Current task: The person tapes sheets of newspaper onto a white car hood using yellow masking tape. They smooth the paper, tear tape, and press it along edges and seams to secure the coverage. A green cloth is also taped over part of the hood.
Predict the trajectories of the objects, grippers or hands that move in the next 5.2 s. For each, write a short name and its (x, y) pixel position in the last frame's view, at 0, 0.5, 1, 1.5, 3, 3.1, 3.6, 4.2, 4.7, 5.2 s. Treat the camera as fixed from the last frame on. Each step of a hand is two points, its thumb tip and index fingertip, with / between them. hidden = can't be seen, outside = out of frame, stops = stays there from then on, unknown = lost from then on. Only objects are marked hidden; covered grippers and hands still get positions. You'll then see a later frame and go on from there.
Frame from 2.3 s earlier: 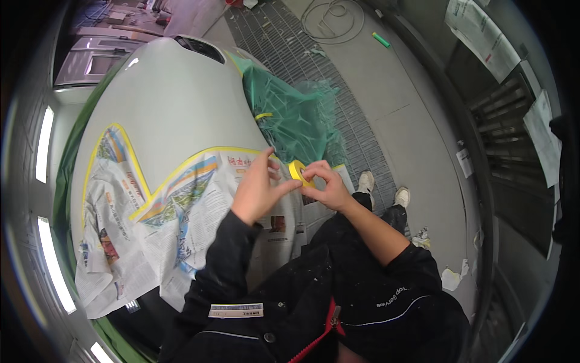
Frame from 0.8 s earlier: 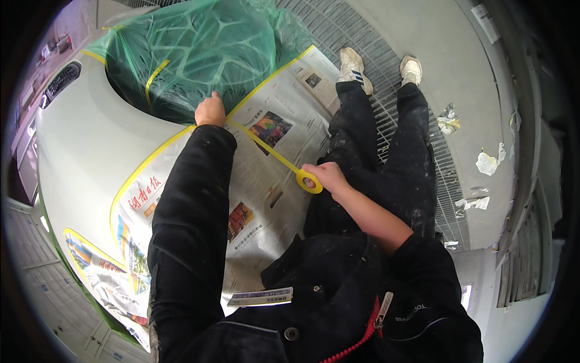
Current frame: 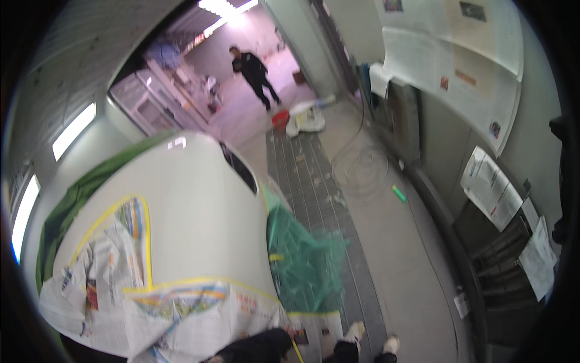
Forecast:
yellow masking tape roll: outside outside outside outside (357, 347) (344, 341) (235, 273) (156, 283) (171, 261) (164, 295)
newspaper sheet with blue pictures: (195, 322) (195, 322) (195, 322) (195, 322) (195, 322) (195, 322) (228, 352) (194, 358) (192, 358) (186, 357)
left hand: (296, 342)/(302, 324) (269, 362)/(287, 332) outside/(288, 333) outside (357, 351)/(355, 353) (337, 350)/(333, 352) (139, 354)/outside (103, 352)/(100, 350) (102, 322)/(99, 326) (100, 317)/(96, 317)
right hand: (311, 355)/(307, 359) outside outside outside (366, 351)/(345, 345) (353, 343)/(339, 337) (215, 280)/(223, 283) (135, 290)/(138, 304) (148, 263)/(154, 291) (139, 296)/(146, 311)

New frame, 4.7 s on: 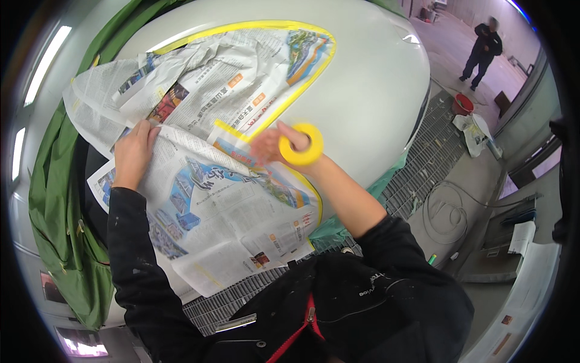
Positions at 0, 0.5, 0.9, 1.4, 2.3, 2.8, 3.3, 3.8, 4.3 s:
yellow masking tape roll: (301, 144) (259, 164) (257, 171) (234, 137) (222, 144) (232, 155) (247, 109) (231, 128) (204, 150)
newspaper sheet with blue pictures: (213, 209) (210, 208) (213, 208) (210, 202) (209, 197) (211, 198) (214, 197) (215, 201) (199, 200)
left hand: (155, 130)/(147, 132) (157, 122)/(150, 120) (215, 161)/(213, 155) (203, 150)/(207, 149) (211, 153)/(213, 146) (211, 148)/(207, 149) (208, 140)/(203, 147) (213, 129)/(196, 136) (197, 150)/(197, 145)
right hand: (276, 121)/(250, 145) (232, 144)/(220, 153) (235, 155)/(231, 157) (244, 123)/(236, 119) (217, 136)/(206, 124) (233, 165)/(217, 152) (239, 108)/(243, 105) (224, 122)/(230, 125) (203, 163)/(192, 140)

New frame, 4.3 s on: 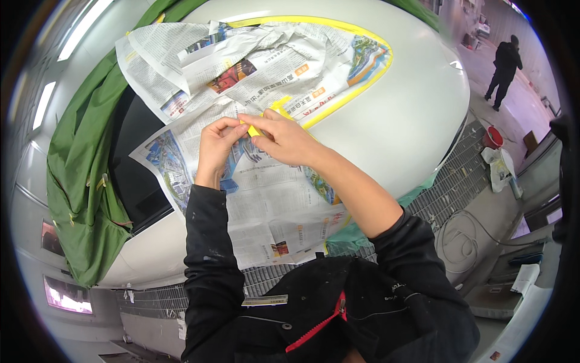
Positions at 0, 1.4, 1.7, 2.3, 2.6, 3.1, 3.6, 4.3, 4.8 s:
yellow masking tape roll: (256, 130) (294, 244) (313, 254) (311, 252) (306, 235) (281, 104) (261, 97) (397, 254) (461, 315)
left hand: (249, 128)/(248, 123) (275, 135)/(242, 114) (291, 221)/(289, 220) (304, 254)/(303, 252) (296, 231)/(297, 230) (142, 114)/(144, 115) (177, 97)/(169, 105) (265, 84)/(207, 90) (550, 229)/(554, 210)
right hand: (255, 141)/(246, 117) (300, 241)/(291, 237) (314, 255)/(304, 245) (306, 261)/(299, 229) (301, 242)/(291, 215) (267, 97)/(265, 92) (253, 87)/(258, 87) (396, 253)/(395, 232) (463, 309)/(463, 310)

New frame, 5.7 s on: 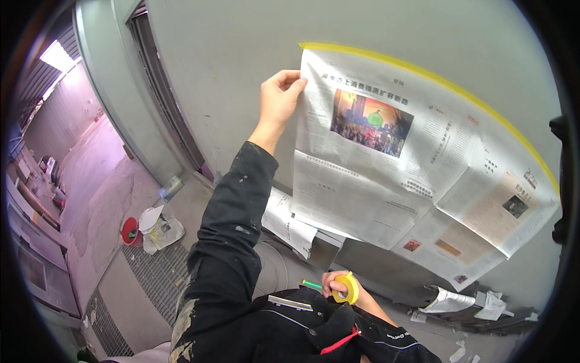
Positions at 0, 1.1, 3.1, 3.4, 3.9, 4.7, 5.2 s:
yellow masking tape roll: (345, 289) (401, 360) hidden (103, 256) (124, 192) (94, 258) (92, 279)
newspaper sheet with orange city photo: (417, 163) (388, 357) hidden hidden (83, 275) (111, 286) (116, 300)
left hand: (307, 77)/(303, 74) (230, 345)/(228, 336) unknown
right hand: (331, 283)/(328, 290) outside unknown

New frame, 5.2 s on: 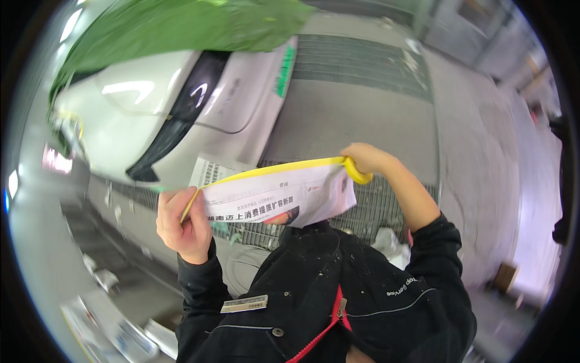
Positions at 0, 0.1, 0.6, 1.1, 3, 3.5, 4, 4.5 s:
yellow masking tape roll: (357, 170) (362, 155) (387, 34) outside hidden hidden hidden hidden
newspaper sheet with orange city photo: (276, 195) (283, 196) (316, 114) (187, 18) (162, 74) (149, 83) (144, 89) (136, 93)
left hand: (200, 192)/(192, 191) (195, 205)/(188, 206) (234, 179)/(230, 186) (267, 102)/(237, 100) (205, 120)/(209, 122) (203, 103)/(180, 114) (199, 92)/(170, 113) (182, 89)/(161, 112)
right hand: (353, 163)/(344, 160) (354, 151)/(352, 149) (372, 20)/(373, 18) (100, 12)/(97, 7) unknown

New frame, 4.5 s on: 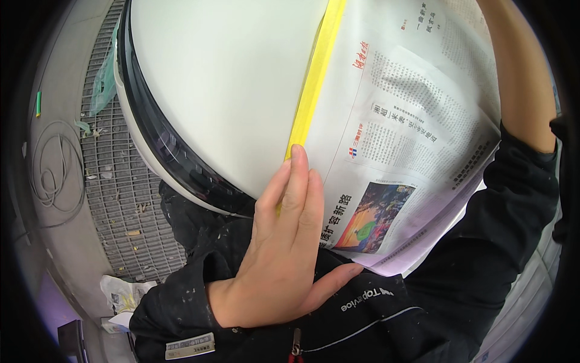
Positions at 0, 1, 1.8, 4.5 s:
newspaper sheet with orange city photo: (403, 127) (419, 87) (411, 94) (452, 22)
left hand: (351, 269)/(317, 173) (394, 210)/(348, 76) (401, 121)/(359, 38) (404, 115)/outside

